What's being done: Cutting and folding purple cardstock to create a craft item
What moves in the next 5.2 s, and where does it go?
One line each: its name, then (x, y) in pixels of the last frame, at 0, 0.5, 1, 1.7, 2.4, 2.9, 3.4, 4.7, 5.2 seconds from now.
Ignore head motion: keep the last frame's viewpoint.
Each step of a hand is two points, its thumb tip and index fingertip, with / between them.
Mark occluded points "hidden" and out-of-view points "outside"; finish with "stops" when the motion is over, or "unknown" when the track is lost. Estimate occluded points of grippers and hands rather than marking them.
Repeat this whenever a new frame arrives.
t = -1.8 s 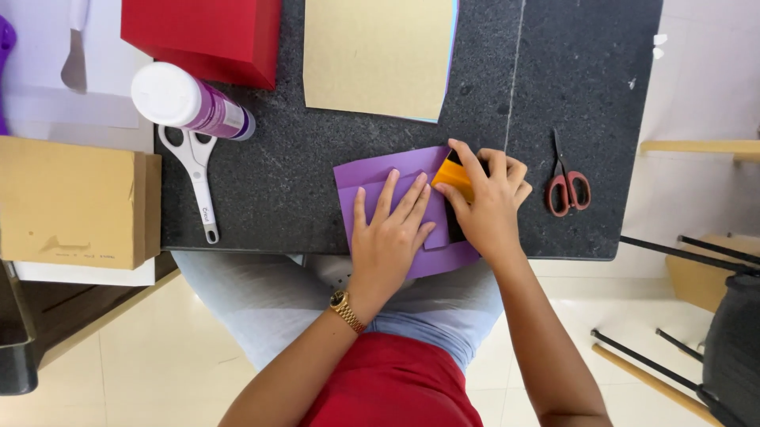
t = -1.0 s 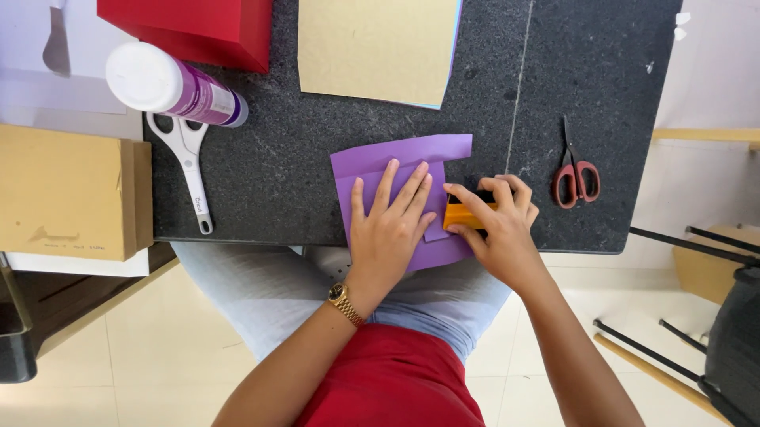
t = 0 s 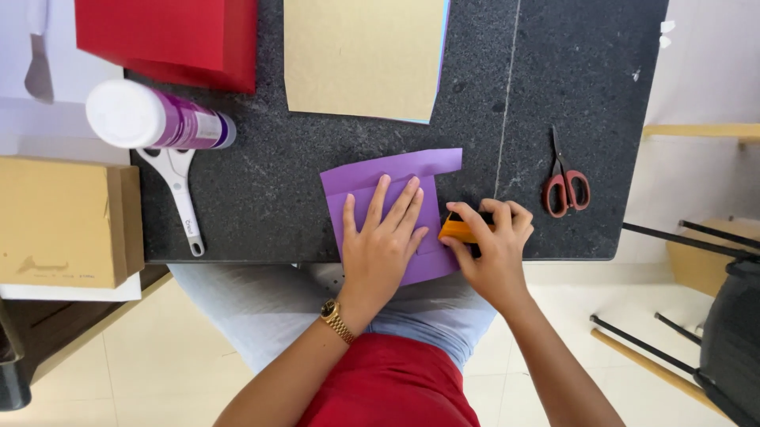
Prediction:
purple cardstock: (394, 218) (393, 217) (396, 219) (398, 226) (422, 304) (467, 347) outside outside outside
orange and black squeegee: (464, 228) (460, 221) (460, 189) (521, 219) stops
left hand: (427, 225)/(422, 190) (428, 225)/(421, 189) (427, 227)/(422, 190) (426, 216)/(442, 217) (399, 278)/(394, 251) (409, 326)/(412, 326) outside outside outside
right hand: (445, 236)/(450, 205) (441, 233)/(442, 201) (437, 198)/(446, 160) (502, 230)/(537, 204) (456, 296)/(473, 271) (517, 335)/(549, 313) outside outside outside

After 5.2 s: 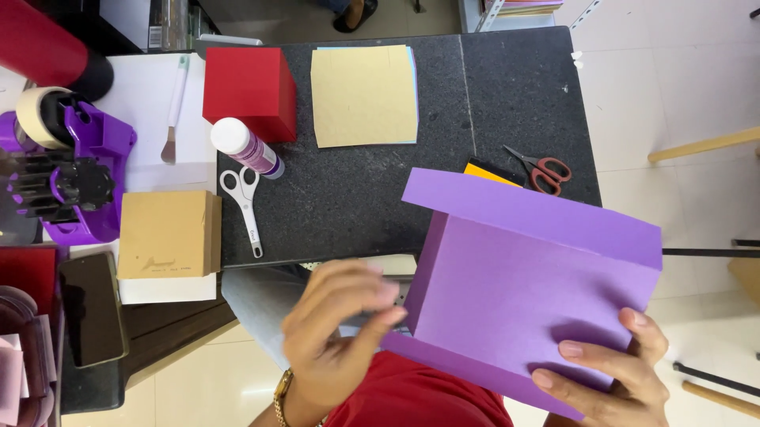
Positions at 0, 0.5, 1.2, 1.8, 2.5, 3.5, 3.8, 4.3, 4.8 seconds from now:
purple cardstock: (528, 291) (493, 303) (438, 247) (415, 220) (411, 214) (404, 215) (404, 216) (409, 212) (408, 210)
left hand: (400, 315)/(389, 300) (382, 319)/(400, 239) (400, 280)/(394, 242) (382, 229)/(385, 230) (449, 252)/(436, 195) (431, 234)/(416, 186) (445, 248)/(429, 199) (439, 231)/(427, 198) (423, 224)/(425, 200)
right hand: (561, 418)/(537, 381) (534, 396)/(515, 392) (605, 299)/(622, 278) (453, 224)/(463, 203) (451, 218)/(460, 200) (431, 218)/(433, 201) (433, 214)/(429, 201) (437, 220)/(429, 196) (434, 217)/(430, 193)

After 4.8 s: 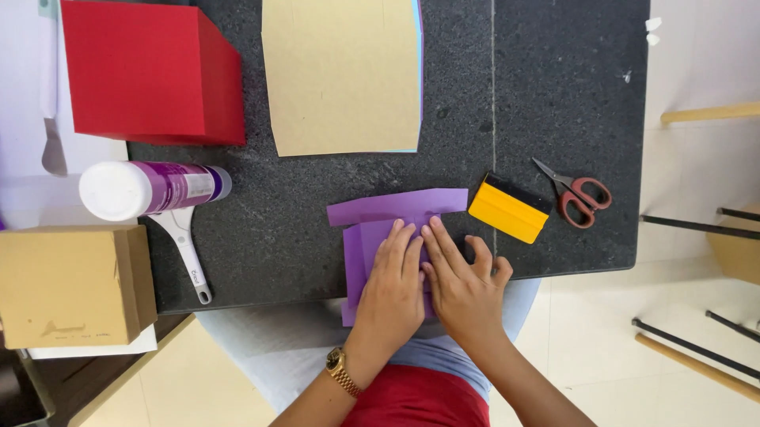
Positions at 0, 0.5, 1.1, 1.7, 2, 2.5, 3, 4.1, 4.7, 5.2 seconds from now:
orange and black squeegee: (511, 210) (511, 210) (496, 204) (459, 250) (453, 236) (471, 207) (456, 208) (461, 263) (477, 272) (463, 260)
left hand: (416, 270)/(420, 237) (438, 276)/(436, 234) (436, 273)/(430, 230) (434, 273)/(430, 229) (433, 273)/(428, 228) (434, 274)/(426, 229) (433, 277)/(426, 229) (425, 273)/(426, 228) (416, 273)/(425, 229) (424, 287)/(423, 229)
right hand: (430, 259)/(428, 227) (443, 253)/(443, 208) (486, 217)/(508, 182) (442, 261)/(453, 222) (436, 241)/(453, 210) (454, 208)/(484, 175) (435, 211)/(462, 174) (445, 275)/(445, 236) (456, 278)/(459, 238) (442, 269)/(451, 230)

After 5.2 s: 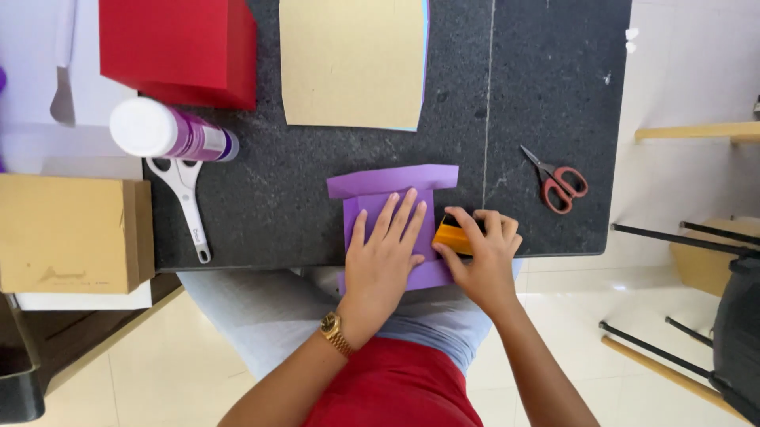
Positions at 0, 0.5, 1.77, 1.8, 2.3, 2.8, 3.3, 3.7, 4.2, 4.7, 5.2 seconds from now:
purple cardstock: (392, 228) (391, 225) (419, 284) (419, 284) (420, 306) (467, 362) outside outside (434, 369) (378, 224) (375, 212)
orange and black squeegee: (457, 235) (459, 175) (523, 201) stops
left hand: (419, 261)/(422, 205) (425, 260)/(424, 199) (362, 303)/(357, 270) (362, 304)/(356, 270) (375, 338)/(371, 290) (395, 382)/(418, 356) outside/(512, 395) outside/(457, 382) (471, 388)/(437, 366) (393, 285)/(401, 279) (407, 252)/(419, 210)
right hand: (437, 245)/(447, 209) (441, 181)/(465, 144) (455, 278)/(457, 264) (455, 279)/(457, 266) (496, 288)/(512, 251) (531, 325)/(554, 336) outside outside/(495, 408) (528, 388)/(502, 384) (421, 267)/(413, 266) (427, 263)/(423, 252)

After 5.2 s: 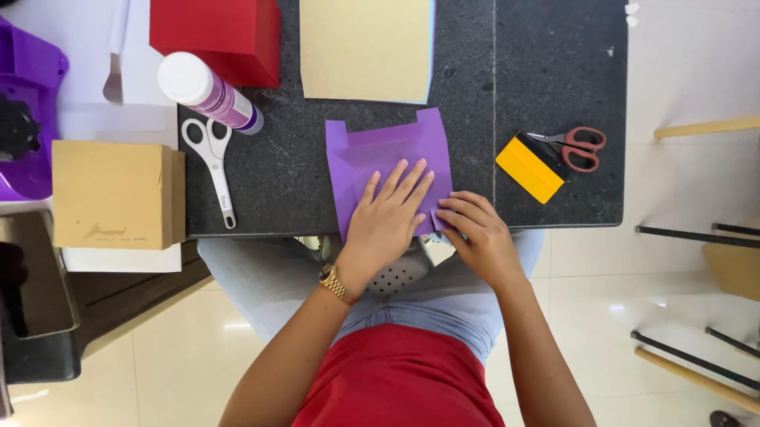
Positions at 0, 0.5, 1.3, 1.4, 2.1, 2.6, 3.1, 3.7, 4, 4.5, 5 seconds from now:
purple cardstock: (389, 176) (389, 175) (388, 174) (389, 173) (388, 171) (389, 171) (390, 169) (387, 169) (398, 192) stops
left hand: (421, 216)/(432, 173) (434, 233)/(431, 174) (410, 208)/(430, 171) (410, 208)/(430, 172) (435, 192)/(435, 170) (433, 188)/(437, 170) (431, 195)/(439, 167) (426, 208)/(440, 169) (431, 232)/(452, 199) (445, 208)/(454, 176) (435, 215)/(452, 192)
right hand: (440, 224)/(436, 212) (439, 205)/(446, 192) (435, 199)/(455, 158) (435, 200)/(455, 157) (436, 203)/(455, 184) (433, 226)/(434, 202) (434, 227)/(435, 200) (468, 233)/(464, 225) (445, 250)/(435, 248) (477, 213)/(473, 216) (502, 175)/(536, 147)

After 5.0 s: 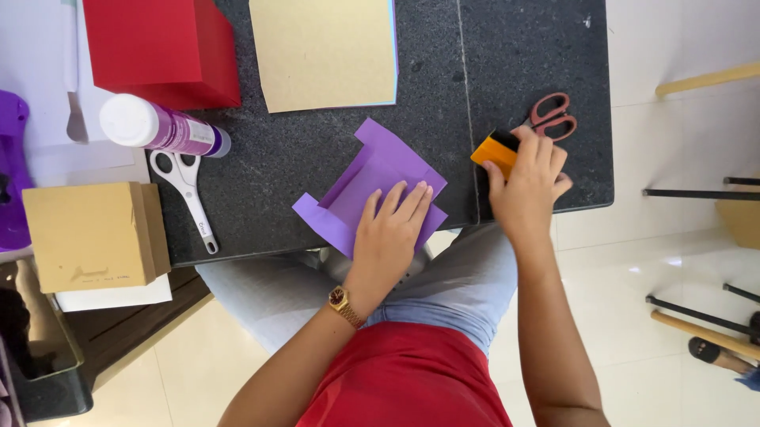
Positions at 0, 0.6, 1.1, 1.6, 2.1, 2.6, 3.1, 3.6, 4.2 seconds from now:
purple cardstock: (373, 195) (374, 200) (392, 216) (391, 214) (390, 213) (390, 214) (396, 225) (394, 219) (380, 240)
orange and black squeegee: (499, 154) (464, 177) (468, 158) (459, 169) (457, 168) (466, 133) (490, 146) (491, 155) (491, 155)
left hand: (415, 217)/(430, 192) (410, 222)/(429, 192) (412, 219)/(430, 185) (411, 220)/(429, 185) (409, 221)/(429, 185) (408, 220)/(429, 186) (379, 215)/(370, 169) (342, 211)/(340, 202) (350, 211)/(360, 198)
right hand: (481, 168)/(513, 136) (443, 183)/(469, 148) (446, 172)/(465, 126) (438, 183)/(443, 142) (439, 182)/(441, 141) (447, 144)/(464, 102) (456, 189)/(475, 154) (457, 195)/(458, 163) (553, 242)/(587, 253)

